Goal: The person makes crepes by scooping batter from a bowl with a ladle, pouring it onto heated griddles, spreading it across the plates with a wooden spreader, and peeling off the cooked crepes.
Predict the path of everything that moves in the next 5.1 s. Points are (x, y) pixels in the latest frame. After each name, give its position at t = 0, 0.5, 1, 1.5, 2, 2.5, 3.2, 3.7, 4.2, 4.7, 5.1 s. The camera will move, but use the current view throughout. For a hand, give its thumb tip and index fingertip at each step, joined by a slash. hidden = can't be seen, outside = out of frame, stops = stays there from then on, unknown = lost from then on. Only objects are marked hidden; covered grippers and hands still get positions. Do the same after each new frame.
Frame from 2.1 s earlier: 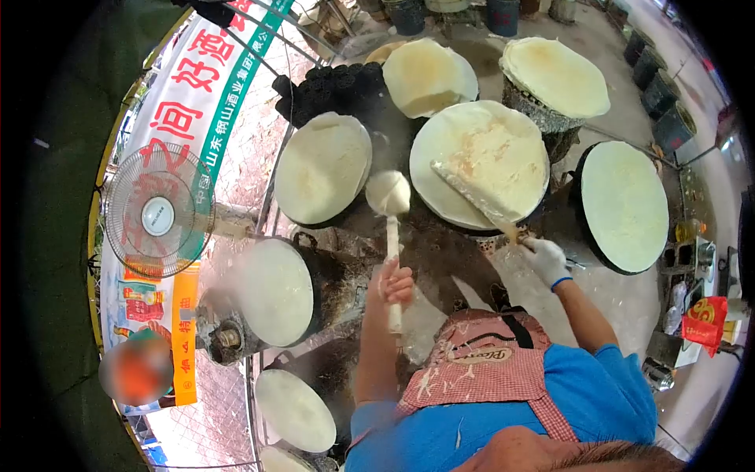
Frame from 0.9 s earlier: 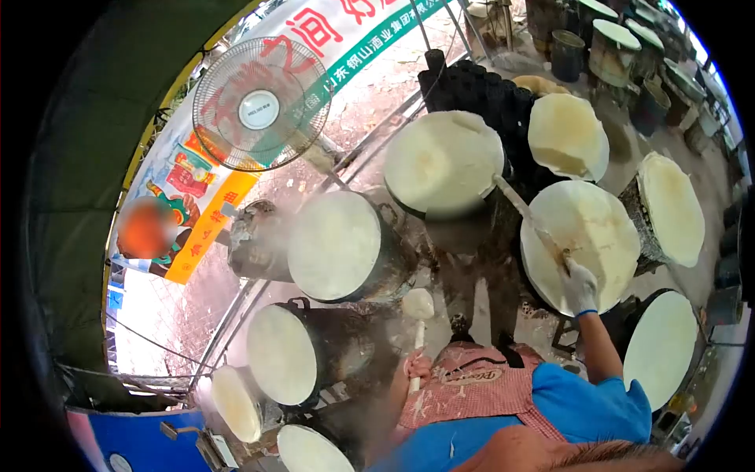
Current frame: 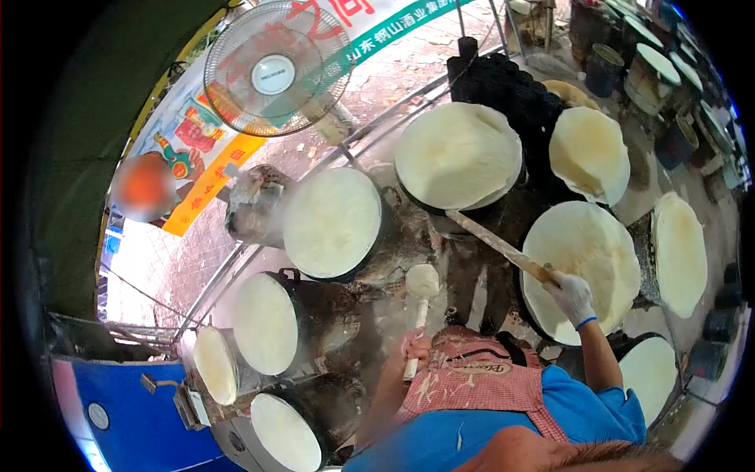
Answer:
batter-coated ladle: (421, 310) (414, 301) (411, 281) (418, 279) (485, 305) (475, 322) (407, 375) (417, 377) (476, 366) (473, 371) (422, 449)
long flat wooden spreader: (503, 248) (437, 223) (412, 139) outside (737, 293) (694, 266) (504, 322) (619, 165) (739, 283) (719, 299) (559, 201)
large pale cooked crepe: (458, 156) (458, 156) (444, 136) (524, 49) (709, 252) (697, 263) (691, 293) (691, 293) hidden hidden hidden
large crepe with browned centre: (580, 270) (580, 270) (580, 270) (580, 270) (580, 270) (580, 270) (581, 274) (625, 221) (697, 225) (678, 255) hidden
left hand: (419, 329)/(411, 342) (407, 329)/(416, 332) (394, 315)/(400, 315) (414, 294)/(416, 300) (494, 304)/(493, 315) (465, 364)/(460, 377) (405, 402)/(398, 412) (419, 396)/(415, 406) (477, 378)/(475, 387) (477, 381)/(478, 389) (431, 456)/(436, 461)
right hand: (547, 286)/(550, 273) (498, 217)/(497, 206) (463, 126)/(466, 121) (583, 58)/(584, 64) (713, 294)/(712, 291) (681, 297)/(681, 300) (551, 350)/(561, 341) (664, 234)/(668, 227) (717, 289)/(715, 289) (693, 311)/(692, 317) (582, 254)/(585, 245)

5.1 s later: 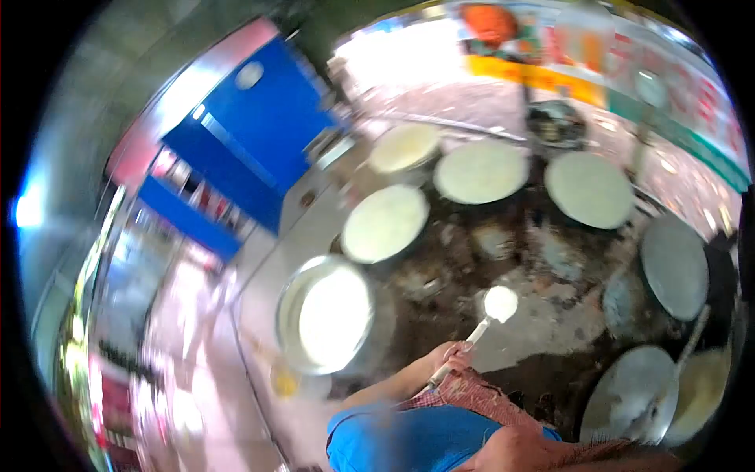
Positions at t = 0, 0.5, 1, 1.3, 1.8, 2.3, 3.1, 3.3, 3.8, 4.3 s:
batter-coated ladle: (479, 330) (317, 329) (307, 333) (216, 285) (268, 301) (325, 244) (692, 237) (687, 246) (689, 193) (634, 209)
long flat wooden spreader: (687, 352) (334, 293) (329, 319) (276, 268) (311, 294) (382, 262) (701, 306) (695, 293) (701, 273) (695, 251)
left hand: (470, 343)/(467, 349) (320, 351)/(322, 341) (309, 336)/(308, 340) (221, 298)/(221, 297) (270, 315)/(264, 323) (316, 274)/(324, 278) (679, 253)/(682, 245) (674, 253)/(683, 238) (676, 203)/(684, 189) (612, 212)/(622, 206)
right hand: (656, 397)/(659, 400) (352, 288)/(360, 285) (349, 318)/(360, 312) (303, 276)/(307, 266) (341, 303)/(354, 300) (411, 297)/(426, 301) (680, 351)/(683, 351) (674, 331)/(678, 332) (683, 290)/(682, 294) (684, 279)/(682, 283)

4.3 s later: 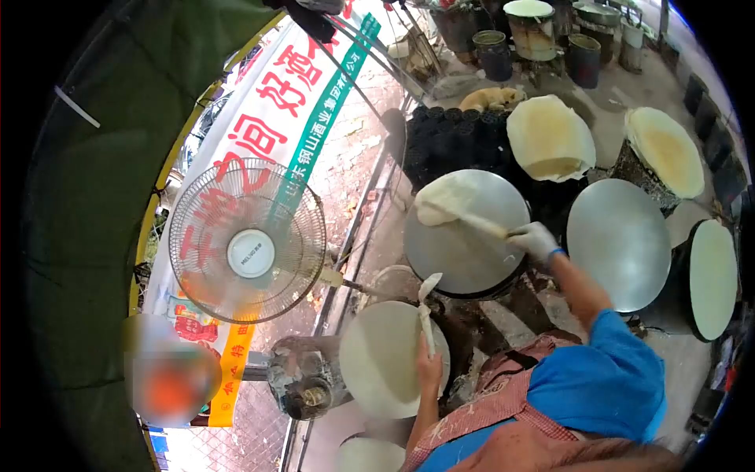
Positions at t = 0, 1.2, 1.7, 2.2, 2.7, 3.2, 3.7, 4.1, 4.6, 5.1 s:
batter-coated ladle: (425, 319) (421, 349) (421, 362) (422, 375) (422, 397) (417, 414) (414, 426) (431, 400) (441, 375) (432, 390)
long flat wooden spreader: (472, 219) (459, 196) (455, 228) (471, 250) (493, 255) (495, 311) (515, 264) (519, 242) (513, 247) (495, 197)
left hand: (438, 355)/(423, 337) (456, 375)/(431, 369) (457, 384)/(430, 381) (460, 395)/(434, 391) (460, 420)/(433, 412) (443, 444)/(428, 429) (433, 455)/(443, 463) (443, 430)/(450, 437) (450, 410)/(460, 412) (445, 411)/(453, 410)
right hand: (513, 241)/(511, 238) (500, 197)/(503, 201) (501, 212)/(505, 212) (518, 219)/(513, 219) (538, 218)/(540, 218) (517, 329)/(517, 320) (539, 301)/(540, 295) (546, 284)/(548, 278) (536, 279)/(538, 274) (512, 229)/(515, 226)

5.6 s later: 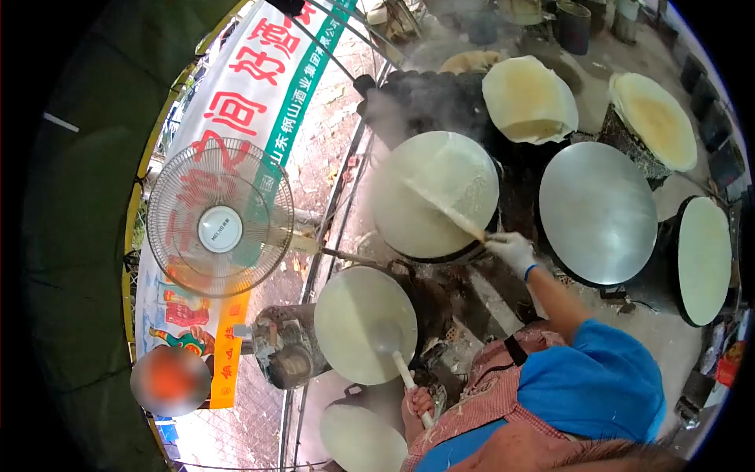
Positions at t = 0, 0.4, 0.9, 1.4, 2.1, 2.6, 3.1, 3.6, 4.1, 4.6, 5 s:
batter-coated ladle: (400, 362) (400, 340) (408, 248) (419, 318) outside outside hidden hidden outside (620, 255) (593, 193)
long flat wooden spreader: (448, 211) (460, 194) (496, 201) (454, 277) outside outside outside outside outside (686, 258) (671, 210)
left hand: (412, 388)/(413, 391) (405, 364)/(406, 375) (426, 261)/(421, 261) (424, 338)/(436, 336) outside outside unknown
right hand: (491, 241)/(490, 237) (498, 201)/(500, 196) (535, 235)/(539, 233) (511, 303)/(514, 290) (513, 451)/(512, 444) outside outside outside (601, 460)/(599, 445) (700, 311)/(702, 294) (675, 281)/(673, 271)

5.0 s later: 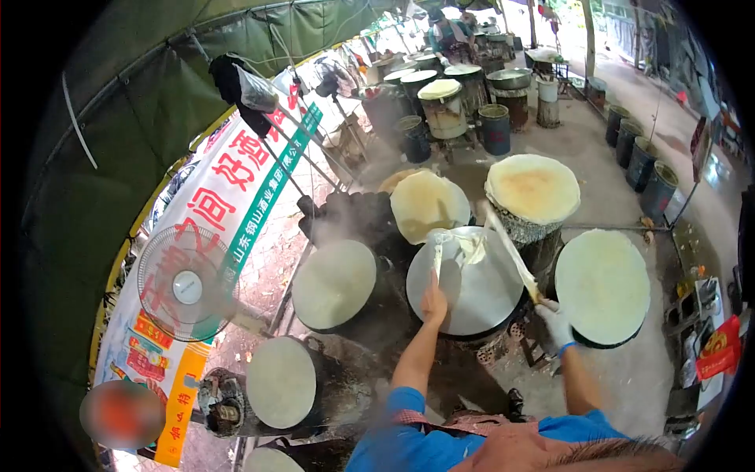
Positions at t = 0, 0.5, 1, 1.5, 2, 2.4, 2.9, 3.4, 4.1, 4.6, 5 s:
batter-coated ladle: (438, 262) (402, 306) (395, 345) (399, 351) (397, 386) (397, 390) (398, 401) (396, 415) (376, 430) (380, 437) (402, 421)
long flat wooden spreader: (511, 251) (473, 256) (469, 267) (471, 274) (482, 237) (462, 237) (447, 260) (453, 287) (483, 346) (507, 314) (511, 293)
left hand: (437, 290)/(433, 269) (408, 341)/(399, 323) (401, 377)/(390, 357) (414, 385)/(399, 370) (419, 414)/(399, 407) (422, 413)/(400, 407) (425, 421)/(403, 417) (423, 436)/(402, 431) (377, 457)/(382, 468) outside (403, 454)/(404, 465)
right hand: (535, 308)/(535, 302) (494, 287)/(499, 284) (493, 299)/(492, 297) (508, 287)/(507, 288) (507, 257)/(506, 260) (501, 254)/(501, 257) (492, 255)/(490, 257) (503, 267)/(499, 267) (501, 378)/(502, 370) (518, 354)/(520, 349) (524, 331)/(526, 329)

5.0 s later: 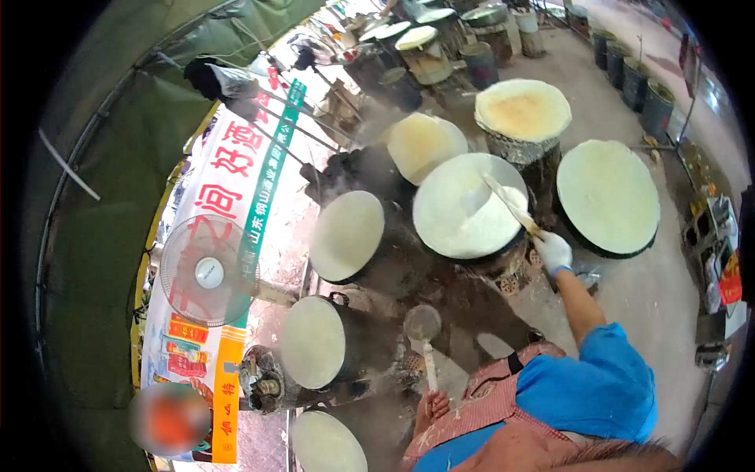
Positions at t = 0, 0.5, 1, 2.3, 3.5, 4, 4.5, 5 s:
batter-coated ladle: (427, 352) (447, 323) (441, 338) (436, 242) (443, 320) (398, 333) (419, 340) (569, 233)
long flat wooden spreader: (513, 206) (503, 232) (498, 188) (521, 202) (523, 173) (490, 211) (461, 229) (633, 231)
left hand: (433, 387)/(435, 398) (448, 356)/(450, 369) (451, 364)/(451, 375) (448, 254)/(446, 257) (443, 343)/(444, 357) (395, 356)/(394, 374) (416, 359)/(413, 373) (568, 255)/(564, 255)
right hand: (533, 243)/(535, 242) (536, 249)/(538, 245) (515, 204)/(516, 203) (552, 235)/(554, 231) (549, 222)/(556, 212) (504, 249)/(508, 245) (500, 270)/(506, 261) (641, 284)/(646, 277)

